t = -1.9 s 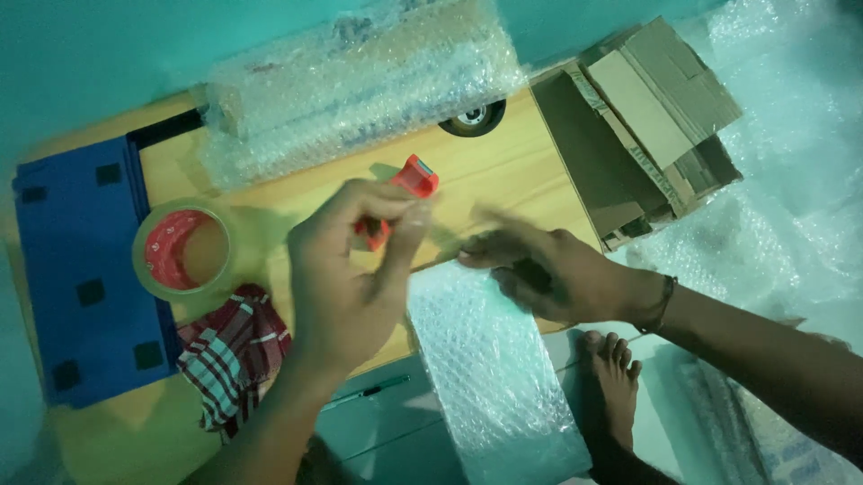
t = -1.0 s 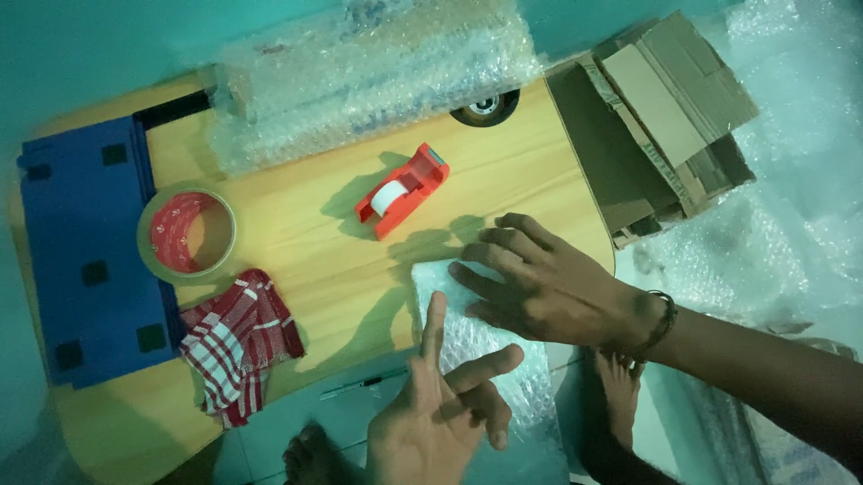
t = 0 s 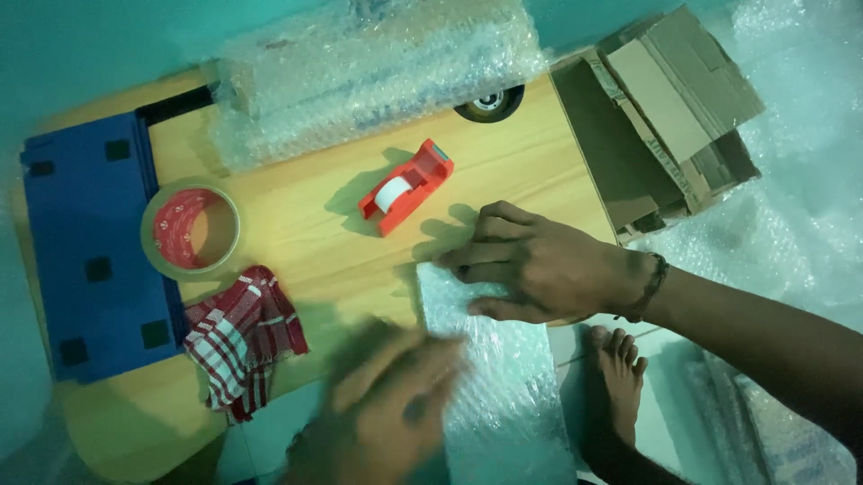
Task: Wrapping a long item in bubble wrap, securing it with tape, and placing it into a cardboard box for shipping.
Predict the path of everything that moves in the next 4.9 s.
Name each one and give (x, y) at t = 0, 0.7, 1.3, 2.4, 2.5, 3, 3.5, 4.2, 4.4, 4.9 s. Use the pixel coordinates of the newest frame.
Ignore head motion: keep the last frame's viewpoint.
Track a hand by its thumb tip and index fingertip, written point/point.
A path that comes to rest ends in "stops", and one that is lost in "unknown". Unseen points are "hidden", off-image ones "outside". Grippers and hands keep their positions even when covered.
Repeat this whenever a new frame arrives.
white bubble-wrapped flat package: (494, 373) (493, 374) (488, 365) (491, 309) stops
red tape dispenser: (406, 187) (406, 187) (406, 187) (412, 198) (424, 202) (441, 212) (422, 227) (427, 247) (427, 249) (432, 259)
left hand: (456, 376)/(459, 343) (442, 314)/(450, 302) (457, 372)/(430, 299) (395, 222)/(400, 168) (401, 226)/(410, 170) (404, 244)/(423, 195) (369, 247)/(405, 194) (386, 265)/(410, 210) (385, 267)/(410, 212) (402, 281)/(417, 221)
right hand: (477, 310)/(463, 273) (479, 311)/(466, 270) (476, 311)/(456, 262) (474, 213)/(464, 173) (460, 230)/(452, 178) (470, 254)/(472, 233) (504, 276)/(525, 279) (502, 287)/(539, 281) stops

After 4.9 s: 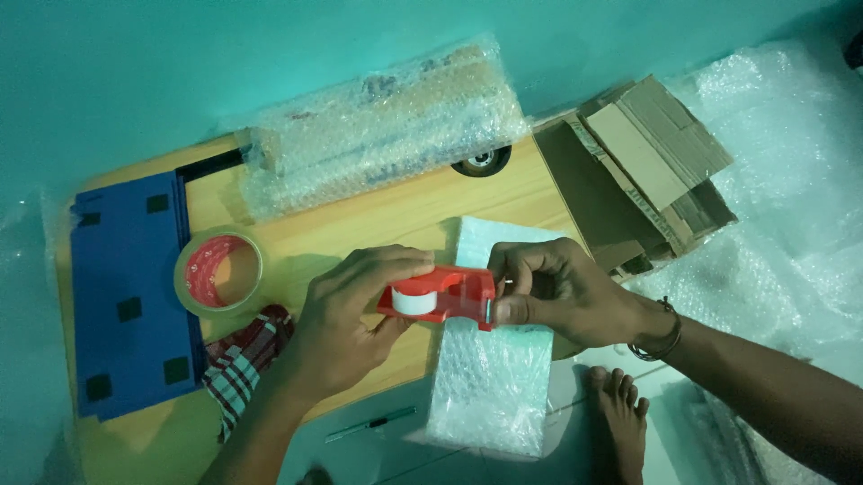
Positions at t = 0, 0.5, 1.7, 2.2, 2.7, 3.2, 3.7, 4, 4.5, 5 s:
white bubble-wrapped flat package: (495, 344) (495, 344) (495, 344) (495, 344) (493, 332) stops
red tape dispenser: (438, 296) (360, 264) (361, 244) stops
strip of clear tape: (469, 309) (516, 275) (551, 279) hidden hidden hidden hidden hidden hidden hidden
left hand: (412, 317)/(425, 263) (357, 282)/(345, 238) (542, 291)/(520, 289) (531, 274)/(520, 265) (556, 275)/(548, 250) (497, 256)/(546, 251) (498, 254)/(549, 253) (545, 295)/(542, 277) (556, 247)/(555, 244) (529, 259)/(537, 250)
right hand: (500, 319)/(534, 315) (527, 273)/(510, 279) (573, 286)/(546, 303) (554, 290)/(555, 221) (558, 295)/(548, 255) (553, 290)/(566, 270) (545, 291)/(541, 233) (547, 286)/(540, 234) (543, 281)/(545, 241) (537, 284)/(540, 239)

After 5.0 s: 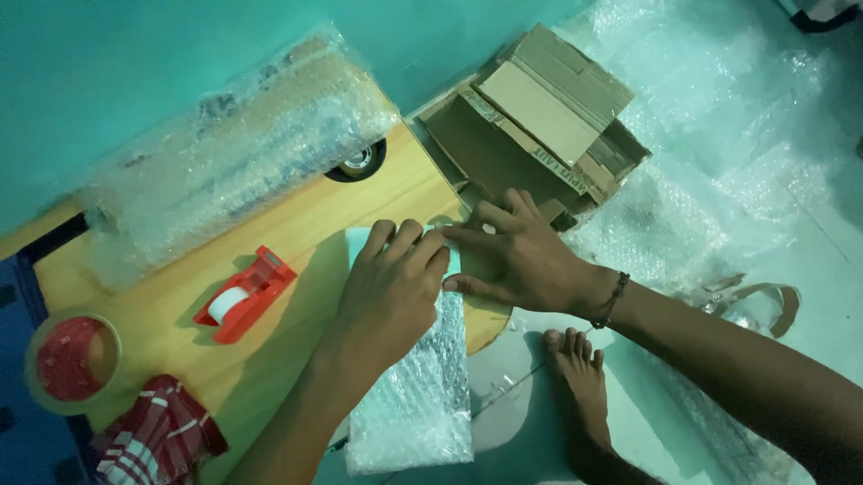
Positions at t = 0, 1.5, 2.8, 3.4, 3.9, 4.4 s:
white bubble-wrapped flat package: (407, 350) (396, 348) (348, 327) (355, 327) (377, 330) (377, 330)
left hand: (434, 266)/(441, 254) (347, 438)/(313, 468) (302, 440)/(303, 396) (311, 419)/(239, 345) (403, 268)/(368, 220) (609, 144)/(571, 149)
right hand: (451, 289)/(447, 238) (471, 289)/(438, 272) (424, 283)/(417, 221) (433, 293)/(436, 242) (588, 139)/(596, 137) (578, 185)/(584, 133)

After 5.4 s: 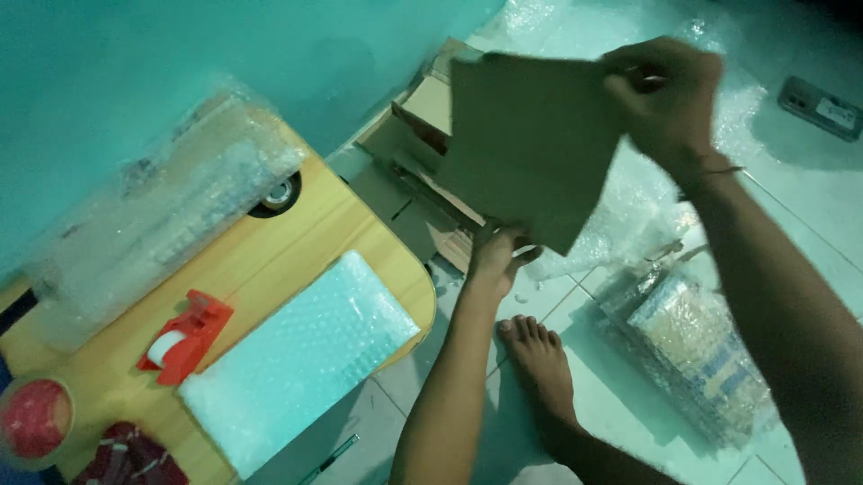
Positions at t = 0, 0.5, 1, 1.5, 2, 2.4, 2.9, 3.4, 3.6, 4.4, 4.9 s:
white bubble-wrapped flat package: (297, 361) (297, 361) (301, 345) (337, 426) (321, 437) (313, 353) (313, 337) (309, 320) (313, 317) (322, 332) (322, 338)
creased brown cardboard sheet: (533, 141) (576, 76) (399, 137) (324, 203) (335, 287) (363, 406) (335, 411) (332, 385) (339, 385) (334, 388) (331, 384)
open cardboard box with flaps: (429, 115) (425, 140) (437, 133) (449, 126) (459, 119) stops
left hand: (522, 228)/(520, 217) (543, 185)/(523, 162) (374, 389)/(293, 282) outside/(328, 382) outside/(280, 394) (341, 411)/(311, 328) (340, 378)/(315, 308) (327, 358)/(301, 316) (334, 357)/(273, 284) (338, 371)/(244, 289) (315, 399)/(258, 299)
right hand: (606, 78)/(607, 64) (724, 5)/outside (565, 3)/(557, 3) (386, 85)/(374, 78) (366, 230)/(357, 235) (347, 225)/(351, 243) (340, 269)/(317, 210) (413, 379)/(317, 241) (445, 382)/(314, 259) (448, 390)/(309, 297) (434, 388)/(329, 285)

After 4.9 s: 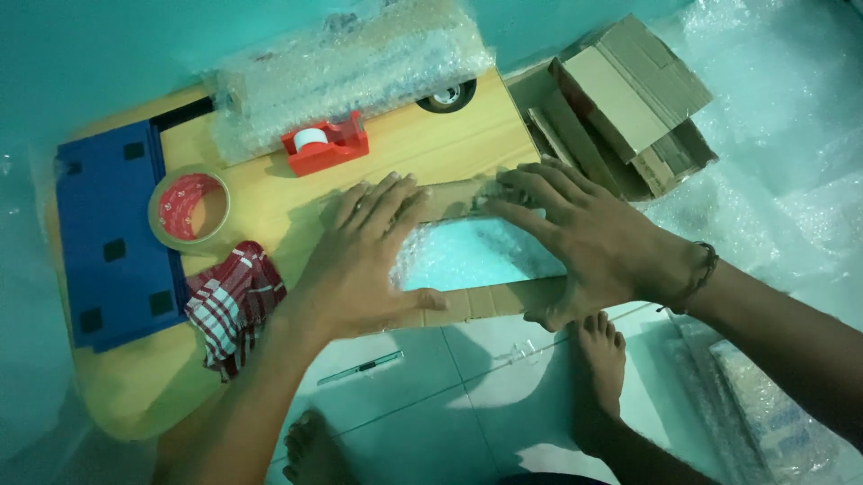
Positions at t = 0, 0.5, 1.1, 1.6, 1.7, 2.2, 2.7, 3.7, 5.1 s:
white bubble-wrapped flat package: (458, 253) (440, 212) (449, 214) (442, 202) (440, 201) (442, 210) (443, 219) stops
creased brown cardboard sheet: (458, 296) (434, 267) (450, 278) (442, 260) (440, 254) (445, 248) (444, 248) (446, 252) (450, 244)
left hand: (450, 302)/(423, 194) (430, 254)/(418, 156) (435, 254)/(417, 146) (410, 241)/(405, 142) (403, 236)/(407, 158) (427, 251)/(410, 177) (425, 237)/(412, 198) (433, 240)/(418, 207) (472, 219)/(418, 211)
right hand: (540, 338)/(489, 206) (520, 277)/(505, 238) (553, 294)/(530, 258) (529, 229)/(519, 193) (520, 220)/(504, 158) (515, 212)/(496, 153) (504, 222)/(501, 186) (525, 254)/(507, 209) (501, 214)/(499, 208)

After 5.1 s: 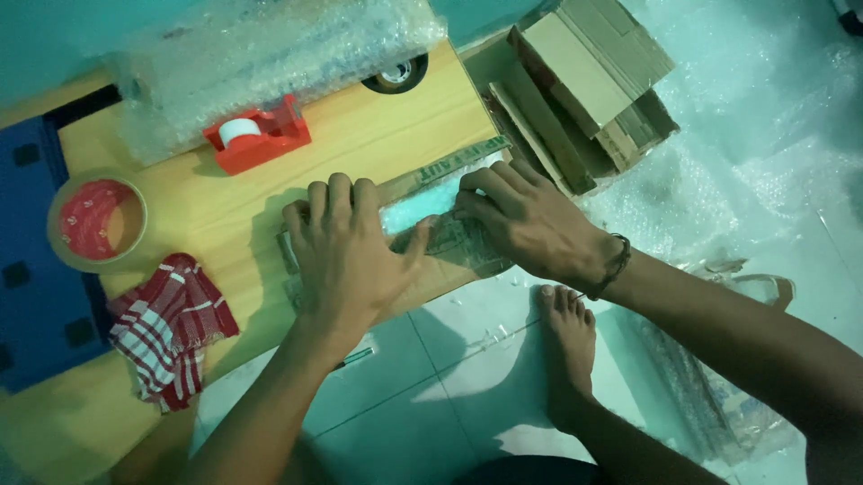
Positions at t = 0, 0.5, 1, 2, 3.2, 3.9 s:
right hand: (463, 211)/(462, 204) (472, 214)/(462, 203) (464, 218)/(437, 202) (483, 199)/(474, 210) (495, 229)/(495, 225) (512, 230)/(511, 228)

